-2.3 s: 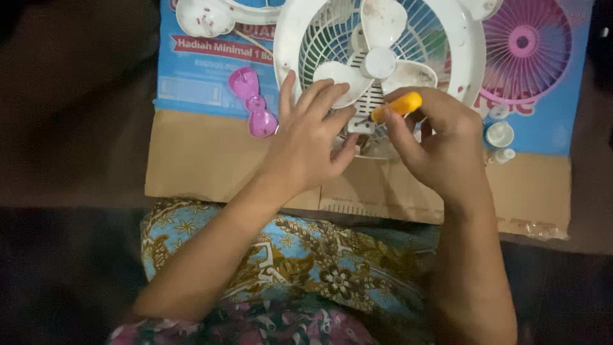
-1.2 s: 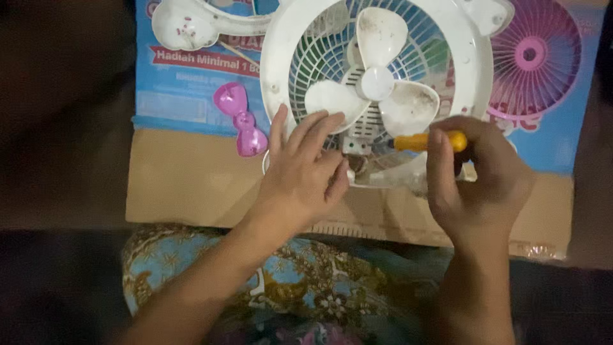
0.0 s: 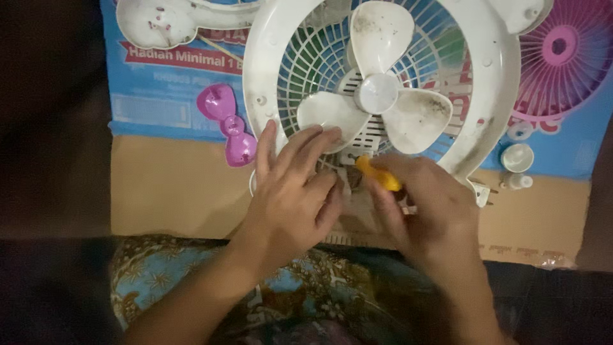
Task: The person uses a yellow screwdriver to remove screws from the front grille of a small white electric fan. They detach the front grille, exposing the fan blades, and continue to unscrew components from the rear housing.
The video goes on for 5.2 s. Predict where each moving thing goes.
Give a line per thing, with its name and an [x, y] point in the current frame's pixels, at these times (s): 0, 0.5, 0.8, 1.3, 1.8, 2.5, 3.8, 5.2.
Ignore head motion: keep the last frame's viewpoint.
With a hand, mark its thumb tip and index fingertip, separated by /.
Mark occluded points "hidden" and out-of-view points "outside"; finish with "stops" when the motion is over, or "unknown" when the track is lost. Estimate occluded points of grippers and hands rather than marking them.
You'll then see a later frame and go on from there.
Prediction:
yellow screwdriver: [374, 172] [447, 167] [459, 161] [490, 173] [513, 178] [466, 160] [539, 166] [538, 162]
white fan housing with blades: [379, 93] [379, 93] [379, 93] [379, 93] [379, 93] [391, 98] [376, 92] [425, 93]
left hand: [338, 192]/[329, 188] [337, 186]/[335, 149] [343, 187]/[336, 149] [348, 180]/[332, 130] [348, 185]/[347, 152] [313, 140]/[277, 75] [270, 139]/[265, 97] [301, 99]/[303, 91]
right hand: [373, 182]/[383, 161] [493, 156]/[487, 157] [510, 157]/[505, 158] [545, 167]/[526, 165] [579, 192]/[558, 174] [518, 170]/[506, 159] [511, 154]/[504, 168] [510, 144]/[517, 158]

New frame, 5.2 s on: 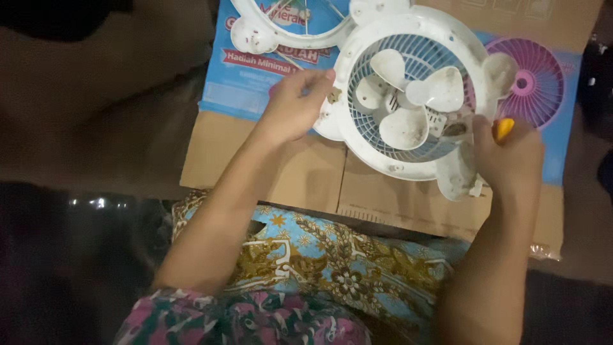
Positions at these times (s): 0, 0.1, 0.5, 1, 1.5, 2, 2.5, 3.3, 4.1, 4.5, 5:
yellow screwdriver: [502, 128] [499, 121] [498, 98] [472, 157] [503, 126] [492, 107] [457, 151] [405, 132] [393, 127] [384, 129] [375, 139]
white fan housing with blades: [416, 93] [412, 89] [388, 99] [398, 108] [381, 109] [381, 106] [388, 105] [383, 101] [383, 106] stops
left hand: [330, 76]/[330, 82] [324, 75]/[325, 94] [305, 82]/[290, 105] [300, 75]/[304, 60] [276, 111]/[248, 99] [346, 147]/[306, 52] [342, 133]/[340, 117] [349, 131]/[347, 89] [353, 132]/[350, 96] [355, 136]/[362, 107] [357, 145]/[368, 117]
right hand: [478, 115]/[488, 130] [474, 113]/[485, 123] [480, 89]/[486, 92] [448, 147]/[465, 159] [487, 112]/[500, 119] [479, 88]/[484, 96] [529, 153]/[506, 127] [409, 109]/[417, 119] [381, 122]/[401, 117] [378, 127]/[383, 110] [372, 148]/[367, 119]

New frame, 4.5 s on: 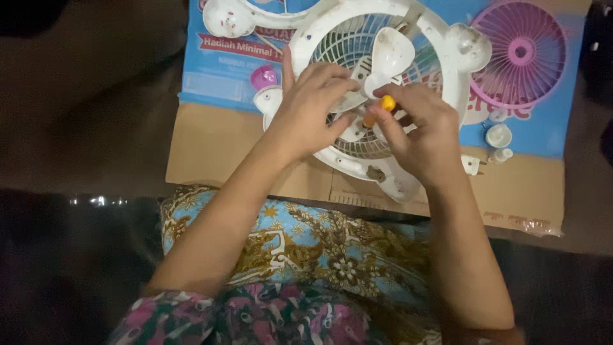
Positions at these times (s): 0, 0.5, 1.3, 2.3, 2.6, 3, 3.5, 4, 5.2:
yellow screwdriver: [379, 110] [370, 121] [379, 116] [375, 116] [385, 113] [375, 116] [375, 113] [383, 111] [375, 118]
left hand: [351, 119]/[357, 88] [353, 129]/[364, 99] [376, 128]/[388, 101] [378, 134]/[374, 116] [384, 135]/[376, 108] [376, 132]/[376, 112] stops
right hand: [373, 109]/[378, 91] [367, 131]/[361, 101] [388, 110]/[394, 107] [385, 122]/[386, 102] [376, 118]/[385, 107] [383, 125]/[375, 97] [387, 125]/[389, 107] [376, 115]/[384, 96] [381, 105]/[388, 98]

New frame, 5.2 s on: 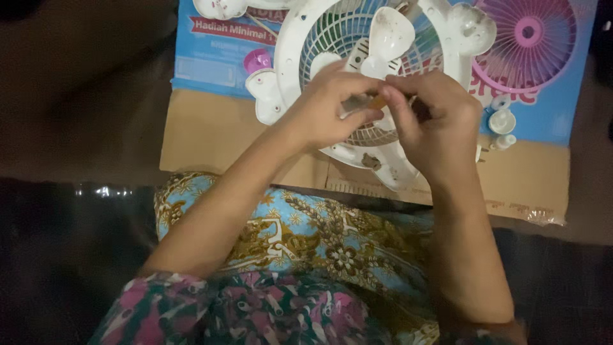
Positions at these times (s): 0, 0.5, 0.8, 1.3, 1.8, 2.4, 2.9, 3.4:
yellow screwdriver: [377, 103] [386, 94] [385, 91] [378, 99] [384, 94] [389, 96] [379, 95] [405, 91]
left hand: [379, 119]/[380, 99] [378, 113]/[372, 92] [379, 111]/[383, 92] [375, 117]/[382, 88] [383, 117]/[380, 95] [383, 117]/[373, 93] [387, 113]/[375, 93] [347, 74]/[353, 52]
right hand: [384, 89]/[391, 81] [371, 95]/[391, 87] [390, 98]/[386, 76] [373, 107]/[378, 85] [375, 98]/[384, 75] [372, 99]/[395, 85] [373, 106]/[381, 72] [425, 75]/[433, 77]

